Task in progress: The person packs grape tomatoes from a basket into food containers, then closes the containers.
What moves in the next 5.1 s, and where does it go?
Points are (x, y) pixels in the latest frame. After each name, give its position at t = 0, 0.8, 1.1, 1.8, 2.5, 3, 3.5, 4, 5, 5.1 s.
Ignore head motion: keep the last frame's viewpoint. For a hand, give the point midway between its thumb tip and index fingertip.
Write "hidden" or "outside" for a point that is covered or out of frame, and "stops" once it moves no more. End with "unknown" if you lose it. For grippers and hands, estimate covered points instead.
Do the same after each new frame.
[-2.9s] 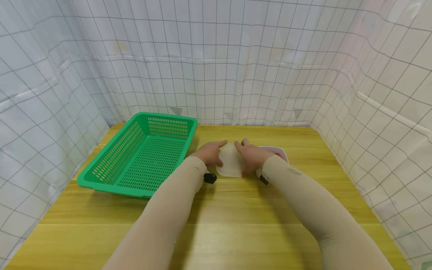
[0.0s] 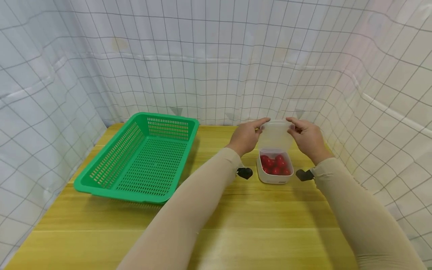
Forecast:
translucent plastic container lid: (275, 135) (277, 136) (278, 136) (280, 140) (279, 149) (278, 153) (277, 156) (276, 159) stops
left hand: (261, 124) (262, 126) (262, 128) (264, 136) (262, 150) (262, 157) (262, 163) (261, 167) stops
right hand: (280, 124) (283, 126) (284, 127) (287, 135) (285, 149) (283, 157) (284, 162) (283, 166) stops

